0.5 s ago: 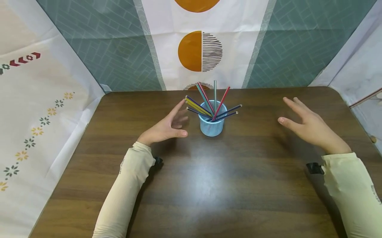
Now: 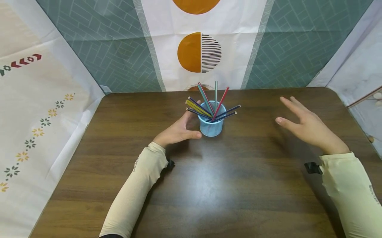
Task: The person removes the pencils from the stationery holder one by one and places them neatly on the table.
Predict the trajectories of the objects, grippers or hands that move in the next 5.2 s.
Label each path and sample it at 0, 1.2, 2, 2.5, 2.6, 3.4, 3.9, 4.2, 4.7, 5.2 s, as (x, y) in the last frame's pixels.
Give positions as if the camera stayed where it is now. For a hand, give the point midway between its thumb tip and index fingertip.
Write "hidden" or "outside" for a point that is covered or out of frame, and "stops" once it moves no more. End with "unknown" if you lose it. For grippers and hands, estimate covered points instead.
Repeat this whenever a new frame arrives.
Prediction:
dark blue striped pencil: (226, 112) (226, 112) (222, 116) (223, 117) (223, 117) (238, 105) (265, 90) (274, 91) (276, 102) (263, 114)
left hand: (199, 116) (207, 112) stops

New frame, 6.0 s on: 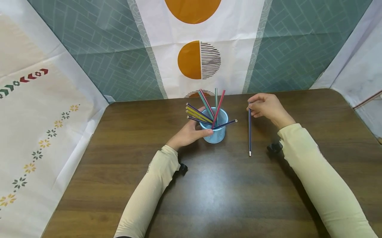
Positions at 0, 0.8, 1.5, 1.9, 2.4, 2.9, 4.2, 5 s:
red striped pencil: (218, 109) (218, 109) (218, 109) (218, 109) (218, 109) (218, 109) (234, 100) (256, 94)
right hand: (248, 103) (242, 110) (242, 112) (242, 101) (232, 93) (222, 92) (252, 73) (278, 68)

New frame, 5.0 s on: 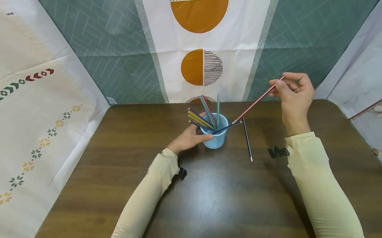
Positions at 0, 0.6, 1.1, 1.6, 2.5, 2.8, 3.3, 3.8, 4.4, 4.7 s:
red striped pencil: (258, 100) (266, 110) (268, 117) (264, 137) (258, 148) (257, 150) (253, 148) stops
right hand: (278, 77) (278, 83) (275, 91) (266, 111) (258, 124) (256, 126) (251, 125) stops

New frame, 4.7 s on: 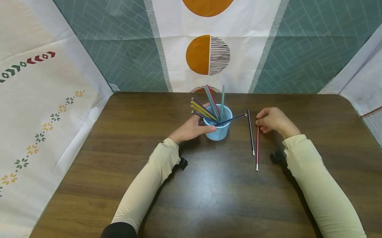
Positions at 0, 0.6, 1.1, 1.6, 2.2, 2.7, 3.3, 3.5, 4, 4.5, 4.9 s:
red striped pencil: (257, 145) (262, 135) stops
dark blue pencil with white lettering: (230, 120) (230, 120) (230, 120) (230, 120) (230, 120) (237, 112) (250, 106) (254, 104) (266, 100) (285, 100) (291, 105)
right hand: (255, 121) (258, 114) (261, 109) (242, 119) (239, 117) (252, 104) (269, 97) (275, 95) (289, 90) (302, 84) (308, 79)

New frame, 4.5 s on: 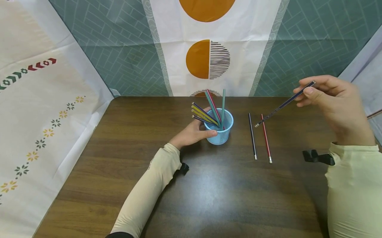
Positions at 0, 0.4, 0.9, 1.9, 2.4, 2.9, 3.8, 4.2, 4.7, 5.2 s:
dark blue pencil with white lettering: (285, 104) (292, 109) (290, 114) (285, 128) (281, 131) (281, 132) (280, 134) (268, 133) stops
right hand: (302, 88) (309, 82) (301, 88) (282, 103) (274, 108) (271, 112) (271, 113) (268, 101) (237, 89) (221, 95)

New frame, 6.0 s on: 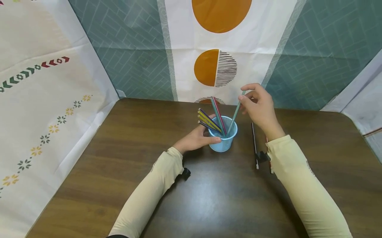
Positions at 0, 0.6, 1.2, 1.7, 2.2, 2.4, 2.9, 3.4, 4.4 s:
green pencil: (235, 114) (252, 109) (303, 109) (320, 109) (320, 113) (322, 119) (311, 129) (300, 140) (294, 147)
right hand: (238, 92) (266, 84) (323, 76) (338, 83) (336, 89) (331, 93) (310, 103) (297, 116) (287, 126)

